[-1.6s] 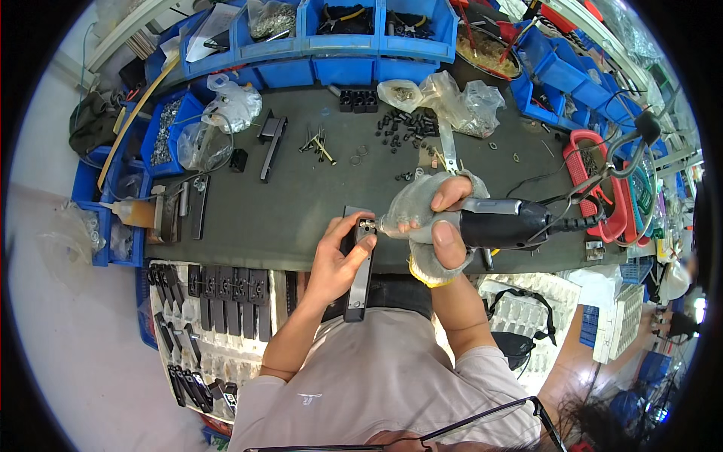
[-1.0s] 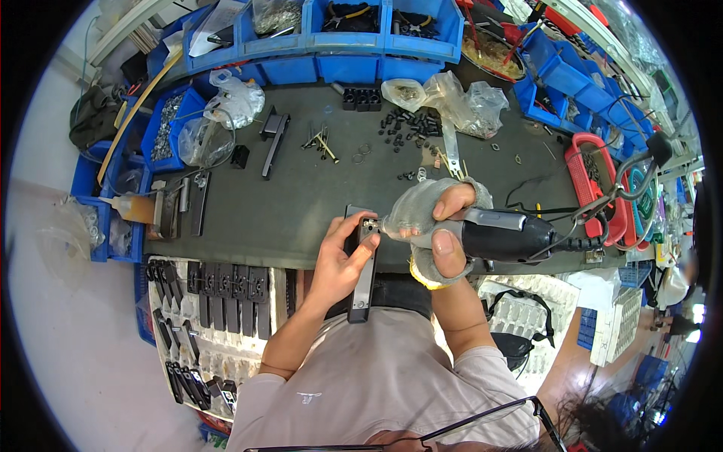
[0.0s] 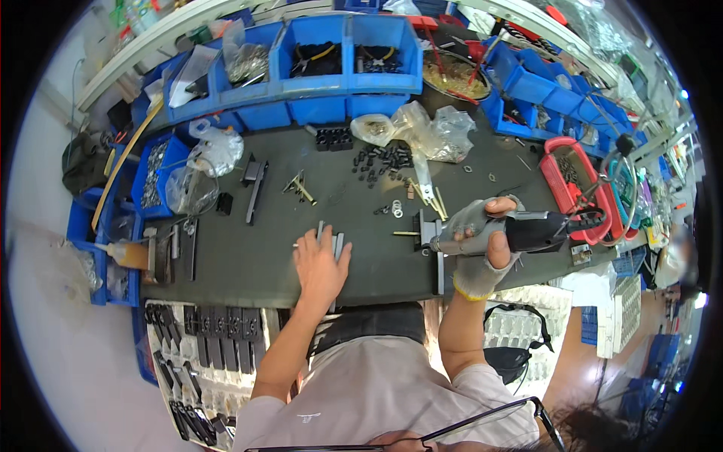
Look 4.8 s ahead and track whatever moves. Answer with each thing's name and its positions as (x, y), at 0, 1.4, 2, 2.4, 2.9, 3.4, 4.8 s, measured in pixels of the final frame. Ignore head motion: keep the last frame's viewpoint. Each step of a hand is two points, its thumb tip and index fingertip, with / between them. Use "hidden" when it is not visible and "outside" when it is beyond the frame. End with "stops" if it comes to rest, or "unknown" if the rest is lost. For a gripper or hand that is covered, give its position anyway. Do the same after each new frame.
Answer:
grey and black electric screwdriver: (514, 234) (469, 228) (437, 223) (436, 251) (436, 260) (443, 252) (410, 279)
dark grey door handle with base plate: (334, 258) (328, 257) (328, 257) (328, 257) (328, 257) (323, 261) (315, 275)
grey fixture block with brass spindle: (324, 235) (322, 243) (322, 243) (322, 243) (322, 243) (313, 244) (308, 250)
left hand: (345, 246)/(329, 230) (354, 208)/(356, 206) (340, 232)/(351, 245) (339, 255)/(348, 274) (341, 256)/(360, 278) (333, 275)/(324, 273) (335, 292)/(336, 287)
right hand: (495, 236)/(492, 205) (441, 237)/(442, 207) (445, 231)/(430, 191) (431, 261)/(419, 218) (429, 266)/(420, 223) (446, 255)/(434, 216) (379, 295)/(389, 255)

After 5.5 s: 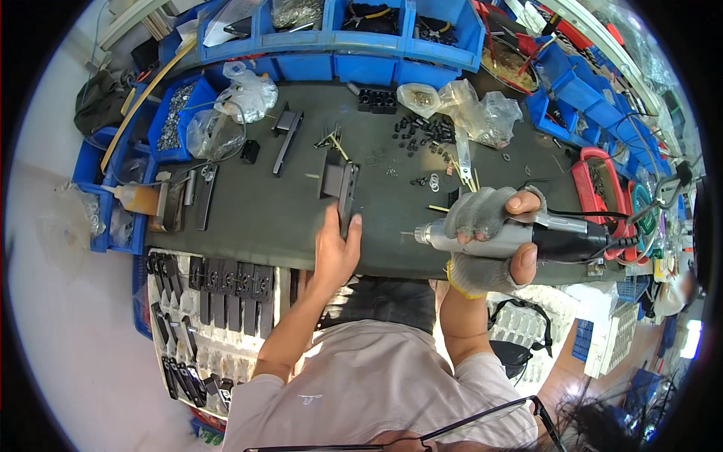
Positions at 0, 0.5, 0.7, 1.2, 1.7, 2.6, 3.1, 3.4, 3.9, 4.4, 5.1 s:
grey and black electric screwdriver: (514, 240) (523, 228) (523, 226) (517, 246) (510, 251) (507, 256) (504, 251) (504, 263) (486, 265) (479, 273) (529, 243)
dark grey door handle with base plate: (347, 201) (395, 161) (403, 165) (382, 200) (384, 208) (378, 211) (376, 211) (377, 215) (377, 215) (378, 213) (386, 163)
grey fixture block with brass spindle: (331, 179) (385, 142) (397, 144) (355, 170) (363, 174) (359, 174) (359, 176) (359, 180) (358, 179) (356, 177) (378, 141)
left hand: (355, 218)/(346, 210) (387, 176)/(378, 170) (387, 178)/(381, 173) (384, 219)/(384, 232) (386, 228)/(385, 244) (388, 227)/(382, 247) (384, 223)/(392, 238) (357, 205)/(397, 224) (360, 203)/(400, 223) (354, 202)/(396, 219) (381, 180)/(373, 172)
right hand: (531, 259)/(508, 201) (517, 236)/(507, 194) (520, 236)/(508, 191) (527, 267)/(505, 210) (520, 273)/(498, 217) (516, 288)/(493, 222) (511, 277)/(490, 216) (519, 300)/(492, 232) (488, 285)/(464, 230) (464, 290)/(459, 248) (535, 261)/(516, 207)

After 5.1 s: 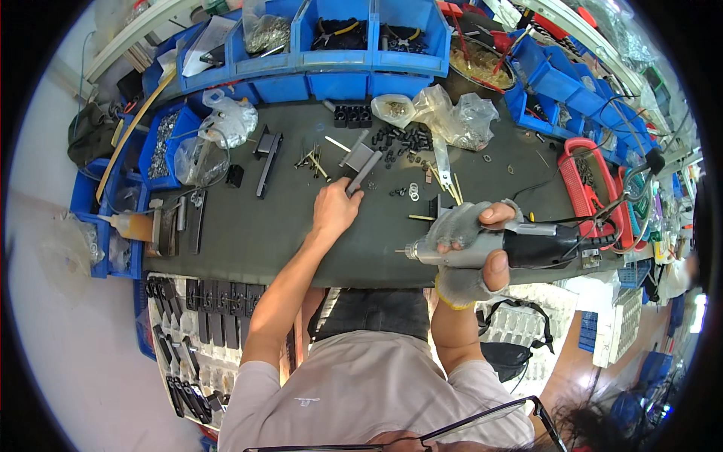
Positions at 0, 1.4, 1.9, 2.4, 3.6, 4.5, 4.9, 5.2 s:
grey and black electric screwdriver: (497, 246) (482, 271) (472, 280) (469, 279) (419, 292) (540, 149) (513, 151) (456, 156)
dark grey door handle with base plate: (359, 177) (350, 220) (350, 221) (350, 224) (344, 227) (313, 241) (229, 326) (248, 335)
grey fixture block with brass spindle: (357, 155) (337, 192) (336, 194) (334, 196) (320, 200) (294, 228) (207, 315) (248, 305)
left hand: (361, 194)/(354, 186) (368, 234)/(367, 251) (369, 237)/(368, 254) (348, 224)/(374, 243) (333, 222)/(366, 241) (316, 254)/(332, 265) (239, 333)/(248, 319) (260, 342)/(262, 352)
right hand: (503, 265)/(484, 211) (480, 275)/(465, 218) (480, 292)/(464, 229) (482, 286)/(466, 230) (435, 295)/(432, 252) (520, 143)/(517, 141) (508, 135)/(516, 126) (359, 285)/(359, 262)

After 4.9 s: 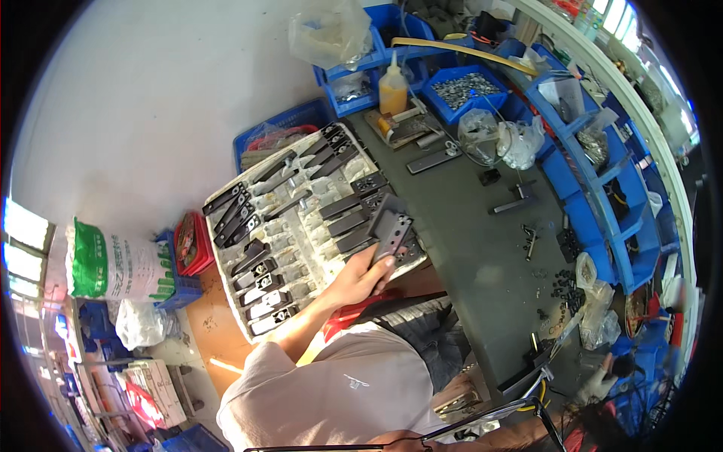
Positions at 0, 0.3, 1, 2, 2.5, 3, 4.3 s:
grey and black electric screwdriver: (604, 366) (615, 340) (615, 340) (615, 368) (627, 380) (630, 381) (625, 374)
dark grey door handle with base plate: (387, 243) (404, 271) (450, 306) (489, 299) (492, 315) (490, 328) (493, 335)
grey fixture block with brass spindle: (384, 216) (433, 258) (476, 310) (517, 292) (517, 291) (511, 303) (508, 307)
left hand: (392, 258)/(402, 258) (409, 286)/(392, 291) (448, 321)/(433, 316) (490, 306)/(480, 317) (497, 299)/(494, 330) (500, 328)/(490, 342) (498, 336)/(489, 350)
right hand: (611, 356)/(615, 357) (505, 337)/(521, 327) (475, 332)/(479, 333) (583, 336)/(597, 337) (604, 394)/(597, 334) (579, 364)/(592, 342) (579, 366)/(582, 348)

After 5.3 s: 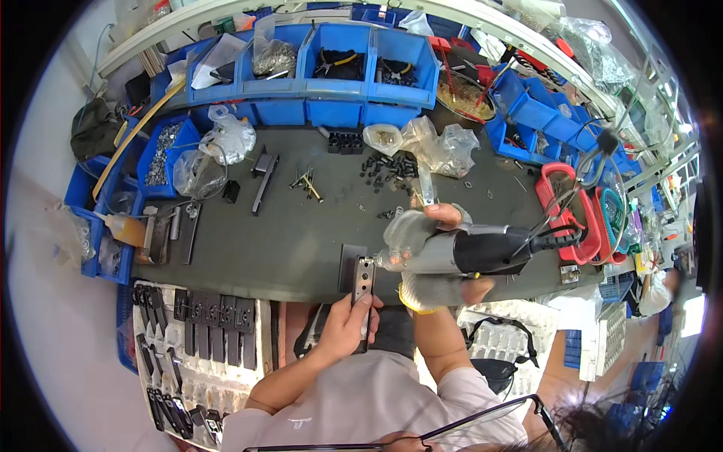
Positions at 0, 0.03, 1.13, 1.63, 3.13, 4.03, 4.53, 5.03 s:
grey and black electric screwdriver: (463, 251) (464, 254) (472, 291) (522, 206) (429, 190) stops
dark grey door handle with base plate: (363, 296) (363, 297) (340, 272) (275, 309) (258, 340) (160, 345) (183, 304) (184, 305)
grey fixture block with brass spindle: (349, 267) (350, 268) (325, 242) (269, 272) (248, 326) (272, 332) (296, 331) (313, 352)
left hand: (368, 297)/(379, 309) (367, 297)/(379, 309) (340, 265)/(362, 269) (288, 318)/(270, 315) (276, 352)/(238, 338) (174, 353)/(162, 350) (194, 321)/(188, 311) (193, 320)/(186, 309)
right hand: (500, 282)/(425, 209) (495, 279)/(426, 205) (543, 332)/(460, 260) (555, 200)/(517, 167) (243, 348)/(263, 348) (272, 347)/(265, 322) (291, 341)/(287, 323) (299, 356)/(295, 339)

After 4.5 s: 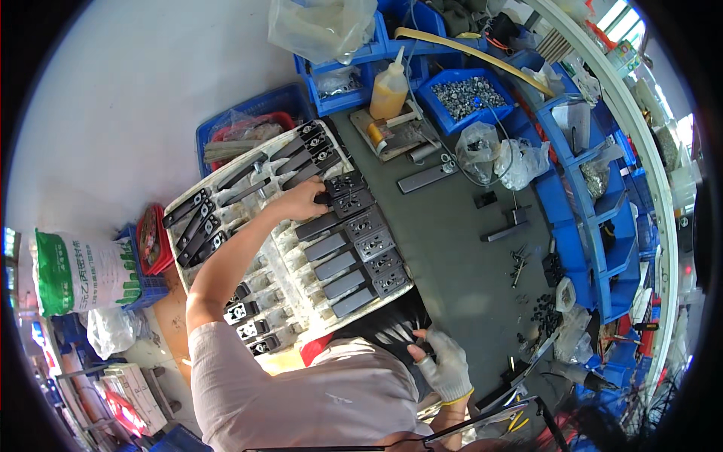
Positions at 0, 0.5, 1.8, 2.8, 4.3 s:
grey fixture block with brass spindle: (424, 347) (410, 369) (396, 364) (397, 363) (434, 364)
dark grey handle lever: (245, 192) (245, 192) (253, 214) (251, 218) hidden
dark grey handle lever: (207, 249) (207, 249) (207, 249) (248, 196) hidden
left hand: (324, 211)/(327, 197) (323, 209)/(327, 194) (249, 226)/(258, 202) (244, 194)/(251, 184) (490, 224)/(491, 198)
right hand: (413, 349)/(422, 333) (398, 359)/(407, 344) (384, 365)/(392, 351) (388, 362)/(395, 347) (426, 366)/(432, 353)

